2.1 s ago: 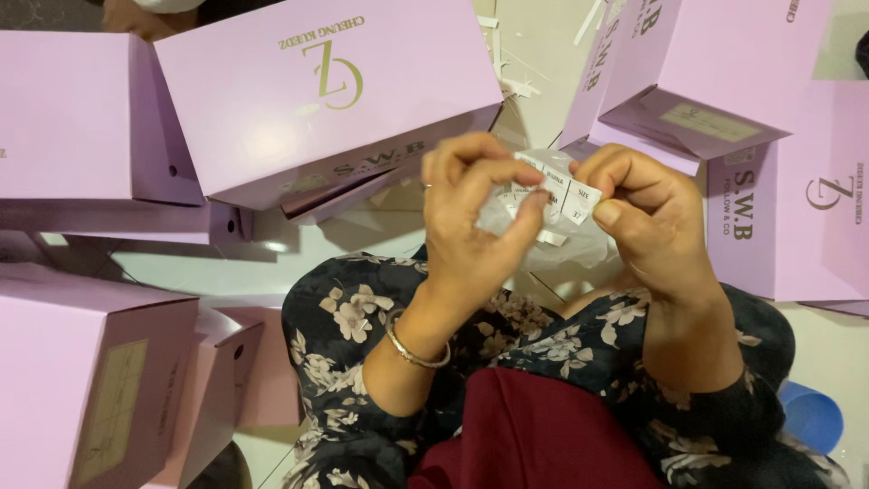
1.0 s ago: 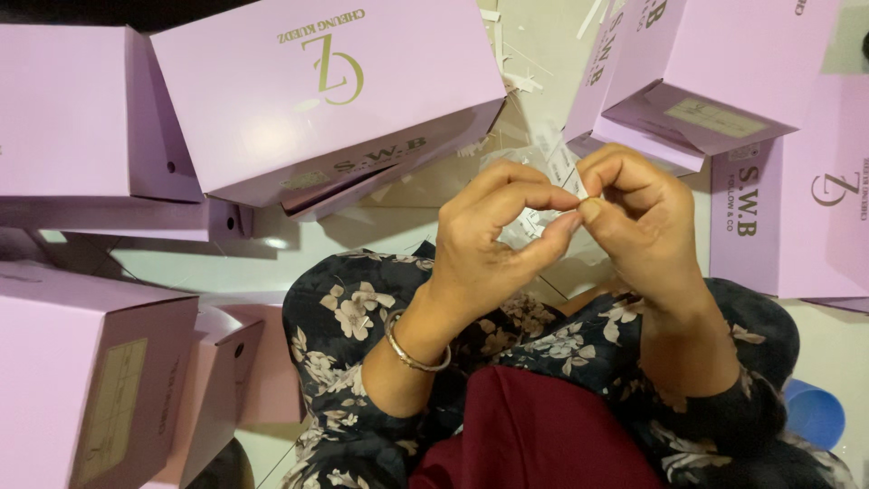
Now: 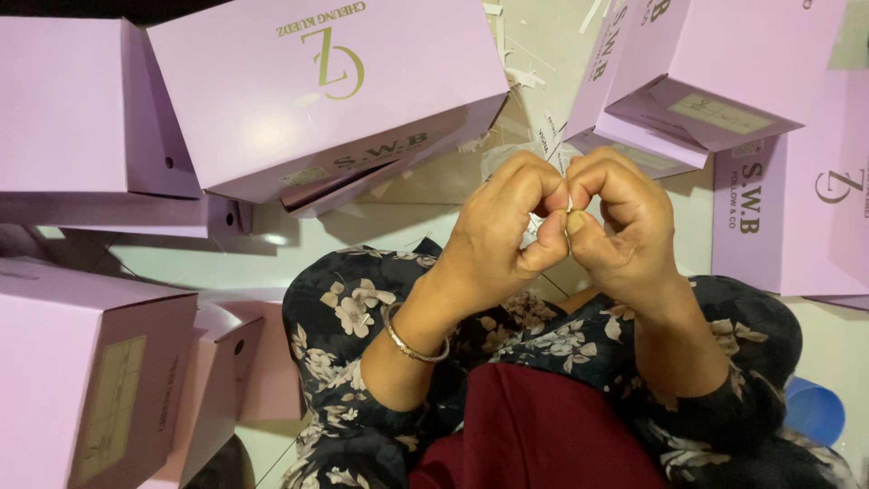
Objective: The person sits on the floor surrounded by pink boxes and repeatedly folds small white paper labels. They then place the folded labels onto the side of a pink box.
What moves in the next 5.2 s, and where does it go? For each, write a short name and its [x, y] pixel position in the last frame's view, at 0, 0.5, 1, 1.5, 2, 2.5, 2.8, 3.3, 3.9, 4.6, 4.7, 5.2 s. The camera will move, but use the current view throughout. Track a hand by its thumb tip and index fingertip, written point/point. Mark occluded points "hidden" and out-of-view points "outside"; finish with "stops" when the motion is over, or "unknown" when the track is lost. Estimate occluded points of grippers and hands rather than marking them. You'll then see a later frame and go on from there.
small white printed paper label: [557, 158] [554, 179] [560, 186] [539, 167] [507, 178] [503, 163] [504, 171] [500, 170] [504, 177] [478, 184] [471, 185] [362, 243]
left hand: [564, 216]/[552, 201] [557, 232]/[546, 220] [559, 225]/[552, 214] [538, 219]/[527, 208] [504, 205]/[502, 199] [502, 218]/[493, 207] [503, 231]/[494, 219] [497, 229]/[490, 221] [495, 224]/[488, 218] [475, 242]/[466, 231] [473, 247]/[461, 237] [339, 259]/[342, 256]
right hand: [564, 215]/[571, 210] [573, 225]/[580, 225] [570, 223]/[582, 223] [543, 219]/[550, 212] [533, 214]/[532, 197] [521, 216]/[531, 207] [518, 227]/[530, 217] [502, 224]/[518, 219] [512, 222]/[518, 215] [487, 234]/[497, 229] [484, 237]/[493, 229] [364, 242]/[374, 235]

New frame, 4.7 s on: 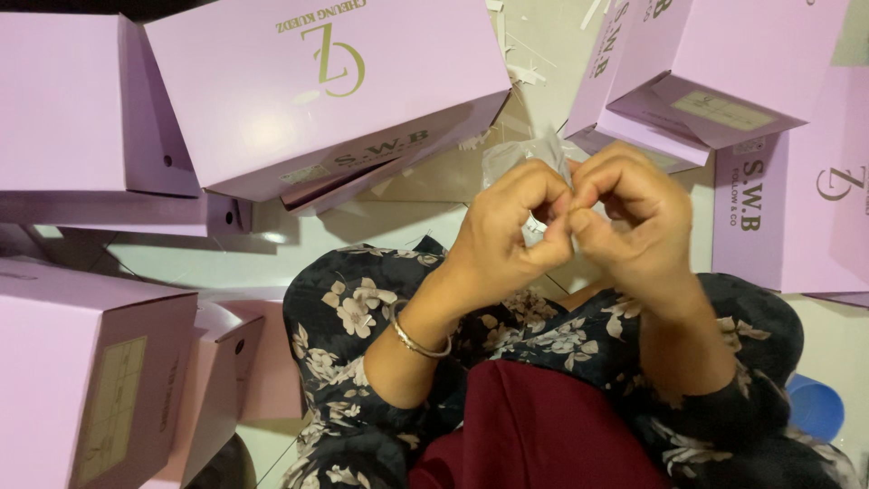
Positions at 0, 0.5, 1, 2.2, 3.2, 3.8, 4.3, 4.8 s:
small white printed paper label: [562, 163] [436, 224] [388, 251] [208, 296] [190, 289] [255, 307] [257, 316] [277, 283]
left hand: [563, 225]/[553, 214] [413, 240]/[415, 237] [329, 272]/[331, 242] [146, 303]/[149, 298] [119, 296]/[136, 283] [192, 287]/[197, 276] [226, 321]/[238, 312] [240, 277]/[247, 275]
right hand: [572, 215]/[580, 208] [438, 223]/[446, 217] [392, 251]/[402, 248] [250, 314]/[255, 263] [235, 299]/[241, 299] [302, 279]/[303, 267] [271, 316]/[279, 302] [328, 306]/[312, 301]

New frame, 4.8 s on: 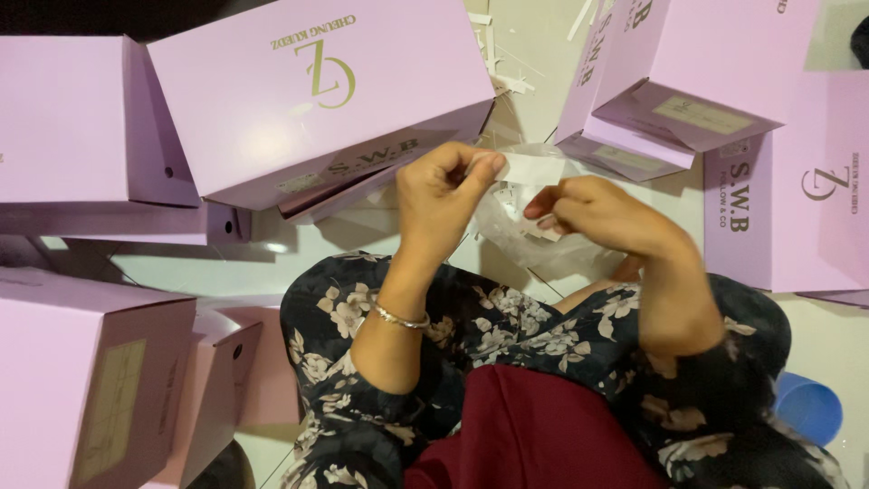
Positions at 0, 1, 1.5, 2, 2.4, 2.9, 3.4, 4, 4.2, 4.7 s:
small white printed paper label: [527, 168] [523, 232] [519, 224] hidden hidden hidden hidden hidden hidden hidden
small white printed paper label: hidden hidden hidden [530, 192] [556, 193] [573, 156] [570, 173] [568, 169] [569, 170] [578, 191]
left hand: [488, 163]/[485, 166] [495, 209]/[501, 206] [503, 229]/[506, 185] [522, 206]/[513, 193] [510, 207]/[520, 173] [533, 175]/[532, 164] [522, 178]/[525, 176] [506, 183]/[484, 134] [516, 188]/[496, 153] [542, 210]/[538, 170]
right hand: [552, 207]/[524, 208] [552, 208]/[541, 195] [521, 196]/[532, 184] [538, 200]/[553, 194] [572, 162]/[575, 156] [613, 137]/[618, 126] [639, 176]/[631, 149] [624, 168]/[633, 122] [607, 166]/[614, 126] [566, 201]/[570, 190]

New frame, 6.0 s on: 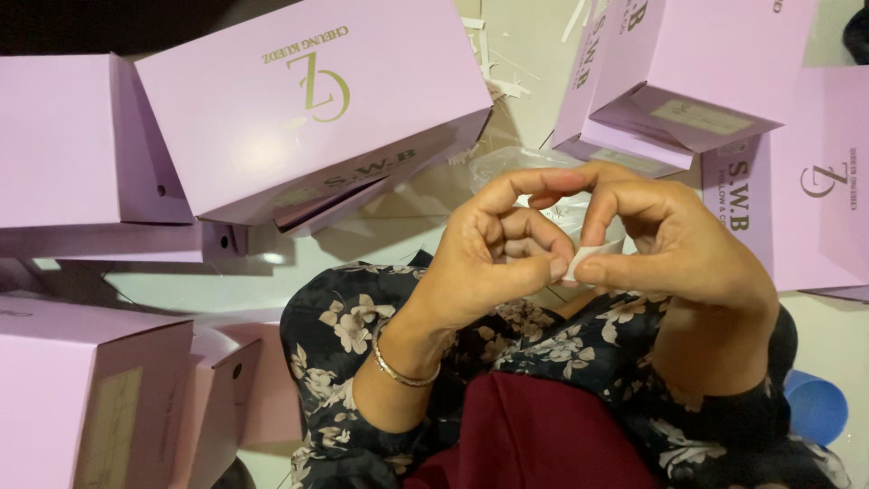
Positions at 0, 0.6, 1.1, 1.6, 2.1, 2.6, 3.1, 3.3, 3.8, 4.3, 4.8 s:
small white printed paper label: [589, 257] [584, 254] [578, 256] [573, 246] [556, 228] [532, 234] [529, 230] [528, 229] [525, 229] [533, 231] [531, 234]
left hand: [559, 261]/[573, 178] [561, 261]/[569, 174] [561, 257]/[567, 176] [554, 234]/[562, 189] [561, 234]/[571, 208] [556, 246]/[549, 220] [556, 241]/[541, 214] [552, 240]/[543, 207] [554, 238]/[539, 211] [541, 226]/[540, 217] [540, 230]/[542, 217]
right hand: [589, 273]/[601, 268] [581, 269]/[594, 264] [584, 260]/[595, 254] [577, 247]/[588, 236] [563, 248]/[586, 227] [576, 248]/[574, 242] [571, 241]/[569, 238] [564, 238]/[567, 238] [567, 234]/[566, 236] [579, 223]/[569, 228] [571, 236]/[567, 228]

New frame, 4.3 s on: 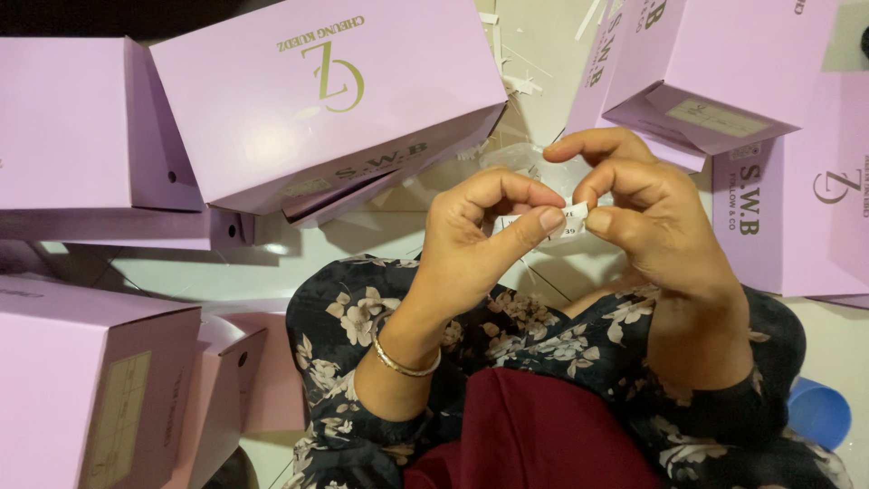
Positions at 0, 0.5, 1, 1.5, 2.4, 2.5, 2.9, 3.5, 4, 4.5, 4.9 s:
small white printed paper label: [546, 223] [544, 226] [539, 236] [560, 200] [560, 177] [571, 185] [578, 180] [565, 168] [570, 140] [587, 204] [560, 183]
left hand: [555, 218]/[553, 208] [553, 222]/[556, 209] [552, 231]/[555, 215] [544, 199]/[546, 196] [517, 182]/[510, 174] [526, 192]/[519, 183] [516, 179]/[526, 168] [516, 176]/[519, 163] [520, 173]/[523, 154] [555, 221]/[567, 185] [550, 193]/[539, 152]
right hand: [593, 216]/[583, 221] [585, 229]/[581, 221] [587, 232]/[581, 240] [575, 180]/[577, 179] [613, 160]/[604, 154] [592, 201]/[586, 154] [590, 180]/[586, 168] [583, 201]/[588, 176] outside/[629, 474] [580, 211]/[586, 175] [568, 185]/[580, 183]

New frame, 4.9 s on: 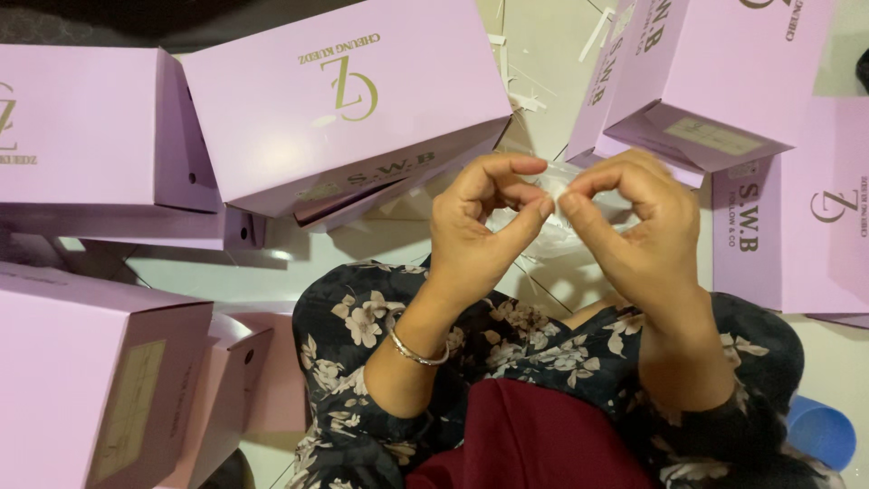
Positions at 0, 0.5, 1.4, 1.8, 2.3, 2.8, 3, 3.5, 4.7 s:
small white printed paper label: [555, 194] [548, 194] [541, 212] [525, 222] [532, 198] [540, 190] [541, 185] [548, 190] [551, 198]
left hand: [546, 203]/[536, 165] [540, 202]/[534, 164] [545, 204]/[540, 187] [531, 194]/[528, 184] [522, 182]/[519, 179] [528, 189]/[524, 180] [530, 187]/[525, 172] [526, 189]/[525, 177] [542, 203]/[533, 193]
right hand: [562, 196]/[574, 194] [553, 196]/[565, 198] [560, 188]/[562, 183] [561, 192]/[561, 182] [546, 184]/[554, 183] [560, 197]/[556, 187] [555, 190]/[558, 187] [570, 198]/[559, 186] [555, 201]/[557, 186]

